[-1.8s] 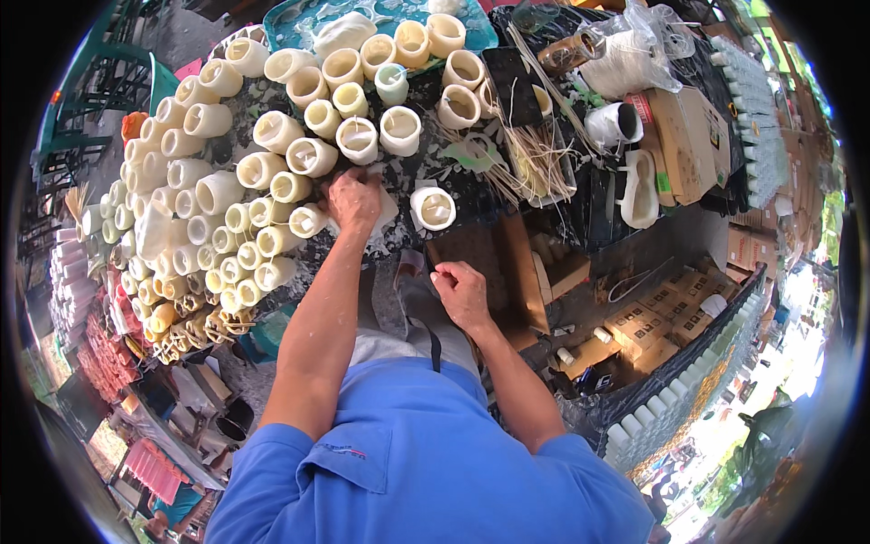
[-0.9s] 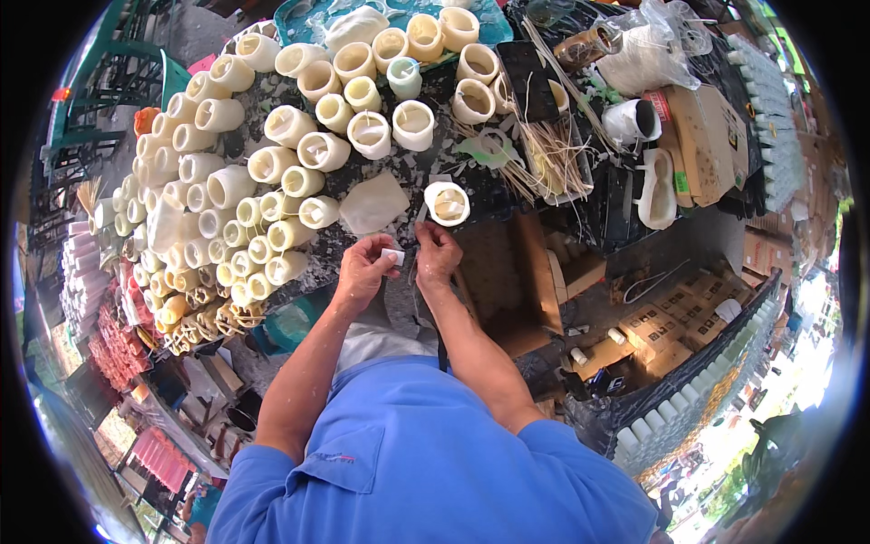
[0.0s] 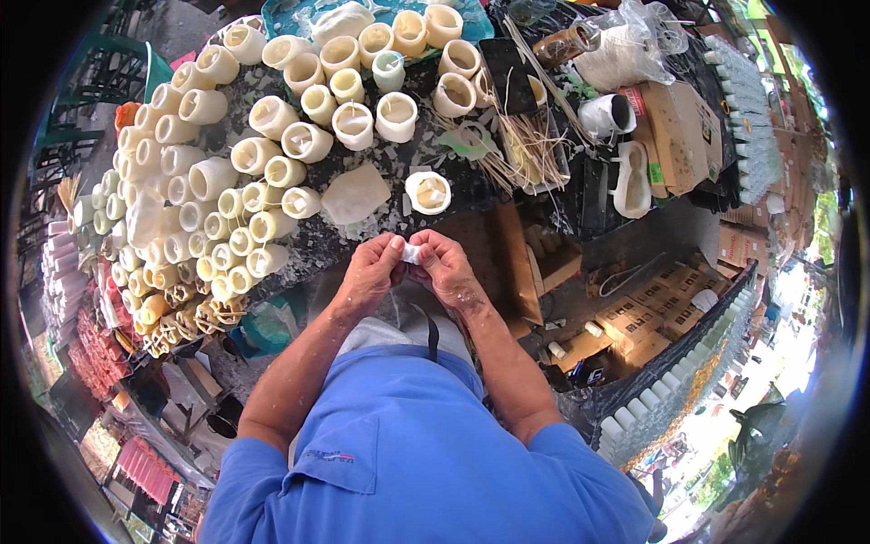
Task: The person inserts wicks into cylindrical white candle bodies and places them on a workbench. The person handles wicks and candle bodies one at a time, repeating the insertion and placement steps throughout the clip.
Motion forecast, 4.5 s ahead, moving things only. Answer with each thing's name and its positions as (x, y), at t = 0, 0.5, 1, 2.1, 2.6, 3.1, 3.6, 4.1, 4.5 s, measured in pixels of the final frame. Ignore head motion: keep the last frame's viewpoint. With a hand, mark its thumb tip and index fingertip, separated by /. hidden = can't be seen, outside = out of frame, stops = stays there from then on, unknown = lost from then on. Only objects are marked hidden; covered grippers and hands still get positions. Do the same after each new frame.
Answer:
white cylindrical candle mold: (428, 192) (428, 192) (428, 192) (428, 192) (428, 192) (428, 193) (432, 194) (444, 196) (253, 74)
small white wax piece: (411, 253) (419, 258) (455, 250) (432, 185) (432, 191) hidden hidden hidden hidden
left hand: (401, 236)/(408, 254) (411, 247)/(415, 261) (415, 201)/(416, 191) (429, 201)/(430, 191) (415, 206)/(413, 190) (420, 227)/(413, 172) (439, 221)/(426, 169) (445, 228)/(438, 167) (278, 111)/(249, 50)
right hand: (418, 243)/(404, 247) (414, 256)/(424, 255) (445, 245)/(443, 240) (447, 195)/(440, 179) (457, 198)/(444, 184) (446, 216)/(436, 184) (451, 219)/(448, 172) (445, 228)/(448, 177) (274, 117)/(278, 55)

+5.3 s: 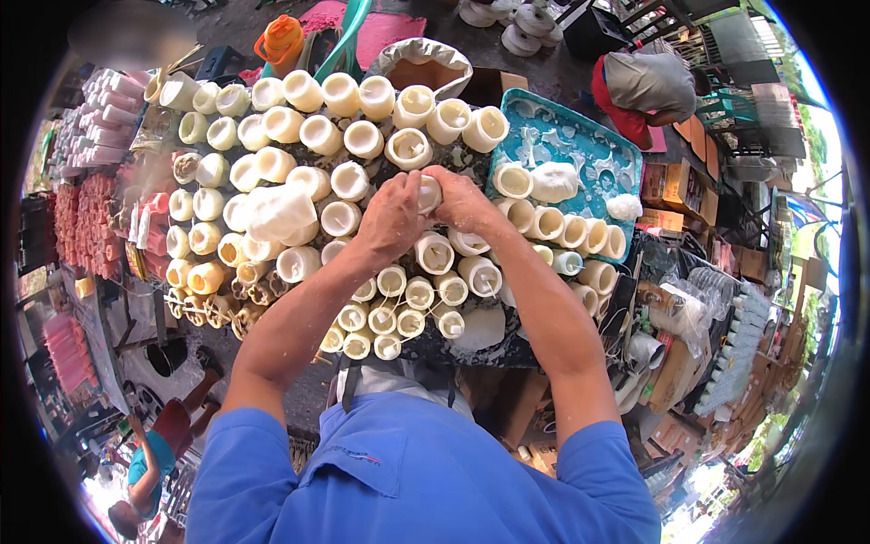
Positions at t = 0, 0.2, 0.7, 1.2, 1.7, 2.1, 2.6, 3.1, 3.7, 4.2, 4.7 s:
white cylindrical candle mold: (426, 193) (405, 187) stops
tapered white candle mold: (480, 328) (480, 328) (480, 328) (480, 328) (480, 328) (480, 328) (480, 328) (474, 346) (463, 354) (468, 366) (488, 388)
long pale wick: hidden hidden hidden hidden hidden hidden hidden hidden hidden (536, 359) (571, 414)
left hand: (420, 216)/(419, 177) (401, 212)/(396, 173) (402, 208)/(392, 172) (401, 241)/(390, 204) (415, 327)/(407, 296) (447, 408)/(424, 398) (519, 448)/(533, 429) (489, 386)/(473, 327) (476, 365)/(466, 325) (486, 381)/(483, 350) (494, 406)/(501, 385)
right hand: (426, 219)/(422, 180) (412, 208)/(415, 183) (426, 208)/(425, 187) (494, 196)/(509, 163) (469, 234)/(469, 205) (525, 324)/(540, 302) (473, 343)/(502, 314) (473, 359)/(484, 341) (550, 357)/(551, 355) (533, 378)/(529, 378) (524, 415)/(524, 410)

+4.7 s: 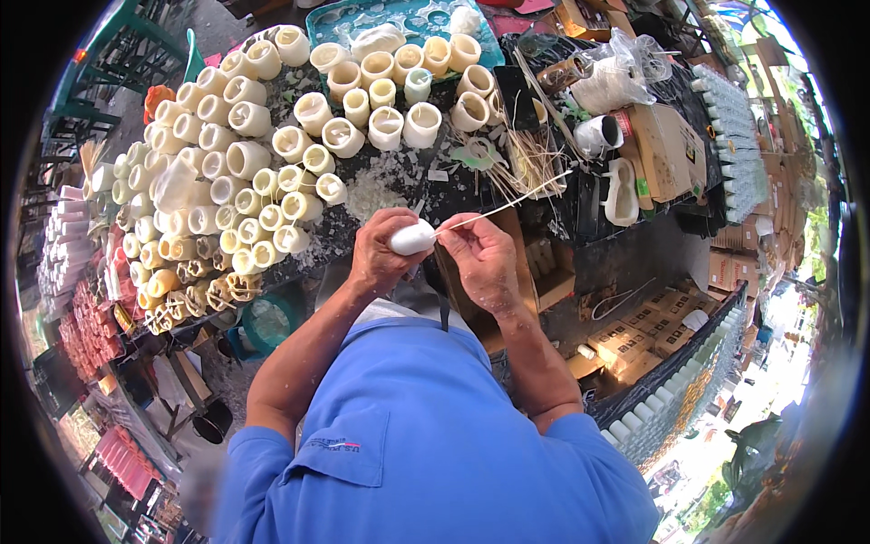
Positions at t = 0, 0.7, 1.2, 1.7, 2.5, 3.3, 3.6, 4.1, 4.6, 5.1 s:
tapered white candle mold: (411, 238) (411, 239) (418, 231) (423, 231) (427, 235) (435, 239) (439, 237) (438, 231) (421, 219) (449, 236)
long pale wick: (506, 205) (486, 210) (469, 198) (438, 200) (466, 186) (496, 234) (502, 232) (505, 208) (397, 181) (429, 179)
left hand: (428, 254)/(417, 224) (431, 254)/(419, 227) (432, 242)/(417, 211) (435, 238)/(414, 225) (434, 245)/(426, 212) (443, 249)/(436, 203) (444, 248)/(440, 200) (452, 243)/(441, 214) (397, 189)/(422, 189) (424, 205)/(436, 207)
right hand: (443, 231)/(442, 228) (428, 235)/(429, 230) (431, 227)/(435, 227) (438, 227)/(442, 225) (439, 232)/(439, 229) (448, 242)/(446, 236) (455, 234)/(453, 228) (449, 228)/(450, 219) (456, 248)/(462, 241) (449, 242)/(461, 217)

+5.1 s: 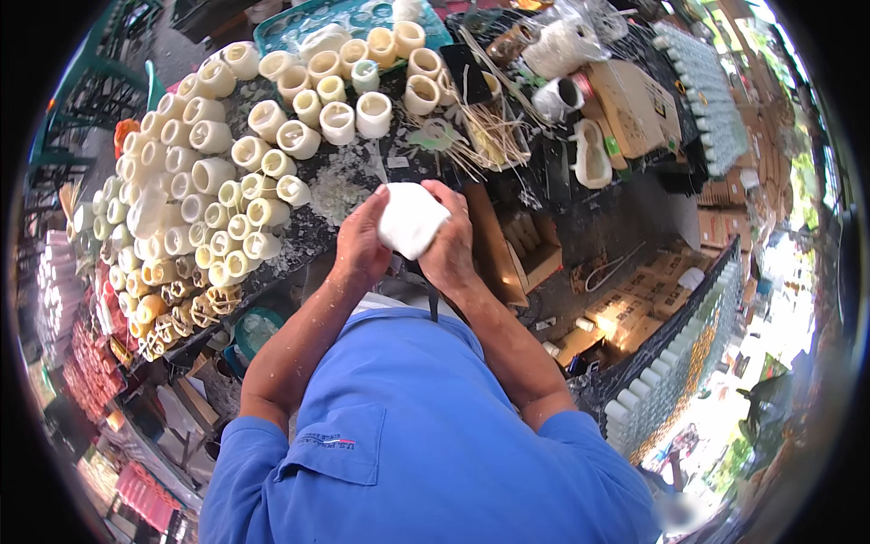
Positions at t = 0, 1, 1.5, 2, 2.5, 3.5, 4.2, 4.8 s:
tapered white candle mold: (412, 219) (408, 253) (360, 223) (372, 195) (404, 174) (401, 164) stops
long pale wick: (382, 165) (409, 261) hidden hidden hidden hidden hidden hidden
small flat white wax piece: (397, 162) (397, 162) (397, 165) (413, 167) (429, 170) (422, 155) hidden hidden
left hand: (382, 190)/(395, 191) (402, 272)/(399, 215) (369, 244)/(348, 201) (378, 219)/(363, 176) (405, 198)/(396, 150) (397, 185)/(402, 175) (403, 192)/(411, 180) (403, 191)/(413, 177)
right hand: (410, 224)/(420, 197) (418, 260)/(408, 228) (402, 173)/(396, 154) (400, 198)/(394, 189) (424, 167)/(422, 172) (421, 159)/(423, 152) (428, 170)/(424, 151) (440, 135)/(446, 130)

